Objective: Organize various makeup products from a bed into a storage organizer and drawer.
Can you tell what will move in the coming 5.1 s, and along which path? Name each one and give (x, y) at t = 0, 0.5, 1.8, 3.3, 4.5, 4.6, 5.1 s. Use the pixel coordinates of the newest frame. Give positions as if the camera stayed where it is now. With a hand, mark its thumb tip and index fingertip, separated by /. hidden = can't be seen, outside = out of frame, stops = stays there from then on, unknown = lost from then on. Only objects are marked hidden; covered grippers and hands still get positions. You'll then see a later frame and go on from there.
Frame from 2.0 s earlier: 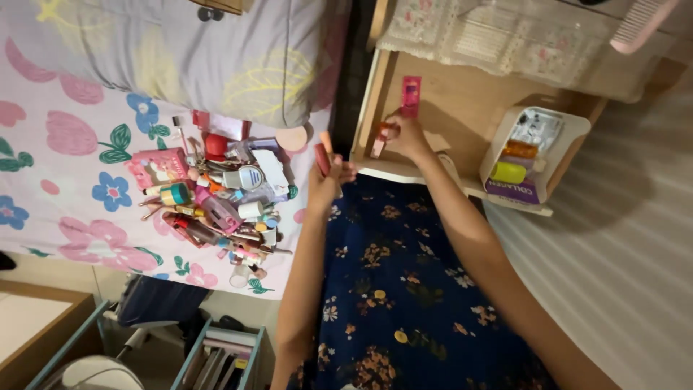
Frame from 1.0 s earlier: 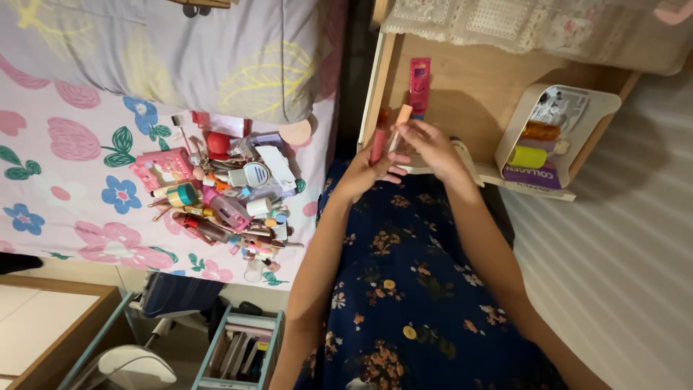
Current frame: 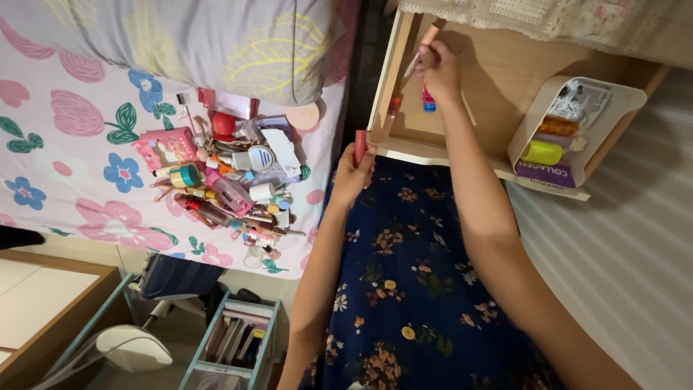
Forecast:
lip gloss with peach cap: (420, 51) (444, 84) (477, 104) (597, 144) (506, 128) (518, 112) (521, 69)
small pink bottle with orange cap: (395, 105) (395, 105) hidden (384, 90) hidden hidden hidden
white tube with black cap: (471, 153) (471, 153) (471, 153) (471, 153) (479, 121) (486, 98) (494, 42)
left hand: (374, 148)/(374, 150) (362, 145)/(373, 142) (397, 111)/(398, 104) (399, 94)/(397, 91) (394, 99)/(391, 92) (405, 90)/(389, 93) (398, 87)/(396, 71)
right hand: (420, 46)/(418, 46) (451, 77)/(443, 75) (484, 100)/(472, 98) (608, 140)/(592, 138) (491, 125)/(497, 122) (502, 109)/(506, 104) (499, 67)/(510, 48)

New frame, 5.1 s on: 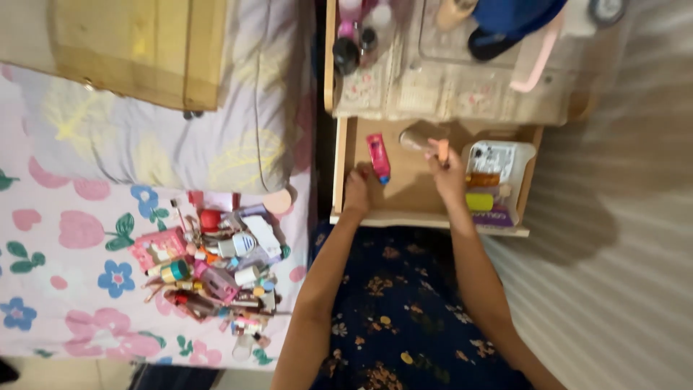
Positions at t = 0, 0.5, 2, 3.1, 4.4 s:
dark red lip tube: hidden (377, 195) (404, 193) (321, 258) (415, 148)
lip gloss with peach cap: (443, 154) (441, 170) (414, 190) (326, 254) (423, 146)
small pink bottle with orange cap: hidden (365, 199) (394, 209) (323, 283) hidden
white tube with black cap: (417, 140) (398, 121) stops
left hand: (361, 181)/(356, 169) (377, 188)/(374, 179) (412, 202)/(411, 191) (328, 270)/(327, 261) (423, 153)/(416, 136)
right hand: (426, 155)/(431, 142) (428, 174)/(427, 166) (423, 204)/(425, 181) (333, 279)/(330, 275) (479, 185)/(475, 176)

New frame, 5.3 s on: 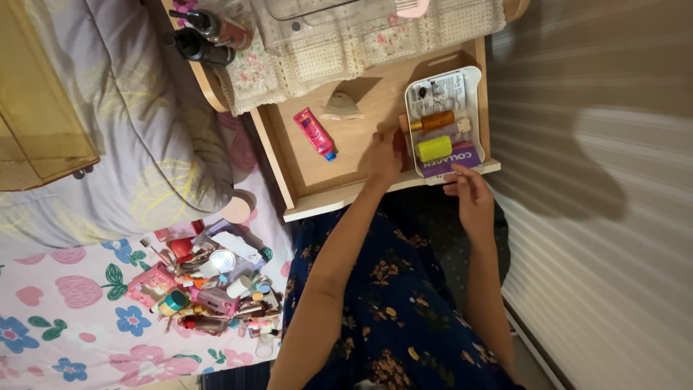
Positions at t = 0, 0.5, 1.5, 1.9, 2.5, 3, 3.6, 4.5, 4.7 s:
dark red lip tube: (400, 143) (426, 163) stops
lip gloss with peach cap: (405, 130) (428, 155) stops
round pink compact: (235, 207) (235, 207) (269, 218) (269, 206) (390, 175) (401, 173) (412, 174) (418, 169) (418, 169)
purple eyelash box: (220, 230) (220, 230) (220, 230) (220, 230) (220, 230) (220, 230) (220, 230) (220, 230) (250, 240)
left hand: (396, 154)/(395, 127) (394, 156)/(398, 127) (260, 315)/(249, 312) (260, 318)/(254, 314) (295, 249)/(291, 238) (343, 224)/(343, 212) (328, 238)/(325, 228) (279, 318)/(277, 312) (283, 317)/(281, 311)
right hand: (462, 176)/(454, 166) (461, 179)/(453, 169) (275, 238)/(256, 218) (269, 229)/(248, 206) (372, 201)/(386, 162) (407, 190)/(385, 166) (406, 186)/(391, 168) (277, 222)/(275, 217) (269, 227)/(270, 222)

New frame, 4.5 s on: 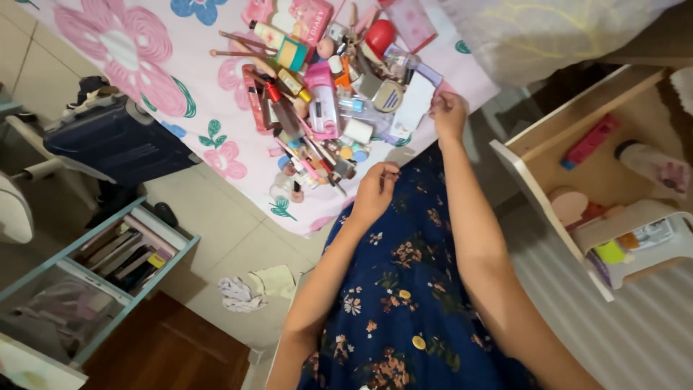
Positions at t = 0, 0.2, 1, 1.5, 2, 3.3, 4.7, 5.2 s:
pink tube with blue cap: (590, 142) (590, 142) (590, 142) (590, 142) (604, 148) (605, 137) stops
purple eyelash box: (424, 85) (421, 81) (496, 105) (517, 180) (545, 213) (549, 135) stops
left hand: (390, 175)/(394, 169) (380, 175)/(384, 168) (428, 148)/(429, 139) (571, 133)/(574, 123) (585, 167)/(578, 162) (551, 231)/(555, 234) (469, 200)/(471, 198) (475, 203)/(478, 199)
right hand: (438, 98)/(439, 92) (429, 92)/(430, 88) (525, 109)/(547, 88) (581, 179)/(582, 158) (611, 170)/(621, 146) (620, 177)/(620, 169) (504, 240)/(516, 230) (515, 234)/(526, 223)

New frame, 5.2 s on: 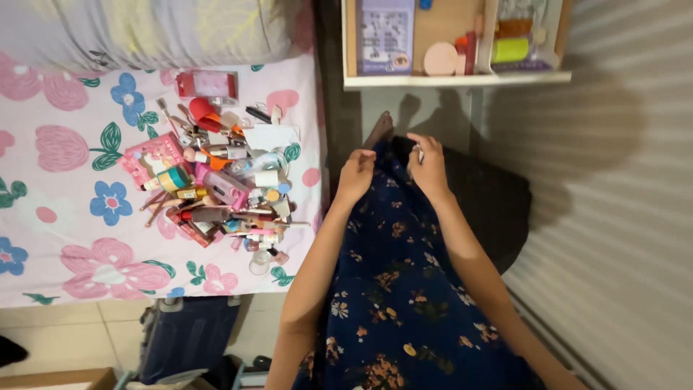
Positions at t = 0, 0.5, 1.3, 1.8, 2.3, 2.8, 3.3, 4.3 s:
small clear plastic cases: (225, 102) (206, 115) (179, 132) (190, 144) (242, 108) (389, 63) outside outside
left hand: (369, 158)/(372, 153) (334, 164)/(327, 152) (211, 203)/(202, 199) (182, 188)/(177, 180) (242, 113)/(229, 102) (383, 61)/(382, 43) (421, 31)/(424, 16) (339, 70)/(342, 61)
right hand: (414, 148)/(409, 134) (343, 114)/(332, 106) (195, 139)/(182, 122) (204, 145)/(202, 137) (249, 114)/(248, 99) (401, 79)/(408, 57) outside outside

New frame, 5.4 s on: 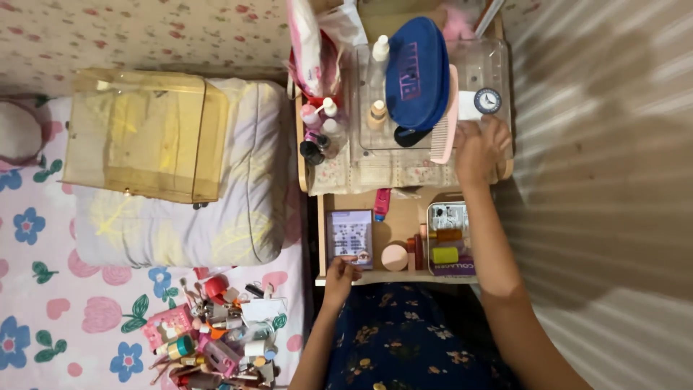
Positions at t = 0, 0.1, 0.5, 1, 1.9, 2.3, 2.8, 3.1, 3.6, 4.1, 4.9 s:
small clear plastic cases: (476, 135) (475, 140) (468, 159) (468, 159) (468, 159) (468, 159) (468, 159) (468, 159) (468, 159) (468, 159) hidden
round red container: (215, 286) (215, 286) (215, 286) (215, 286) (211, 305) (204, 311) (233, 329) (220, 348) (299, 317) (354, 311) (264, 364)
left hand: (351, 264)/(355, 258) (350, 265)/(353, 260) (343, 267)/(347, 262) (337, 295)/(339, 292) outside outside outside (196, 385)/(194, 379) (274, 328)/(272, 319) (326, 299)/(329, 294) outside
right hand: (459, 131)/(462, 126) (458, 134)/(463, 129) (475, 143)/(480, 140) (375, 227)/(371, 225) (206, 312)/(221, 298) (201, 315)/(207, 300) (238, 316)/(232, 328) (231, 350)/(237, 327) (309, 306)/(315, 298) (358, 290)/(359, 302) (264, 347)/(267, 355)

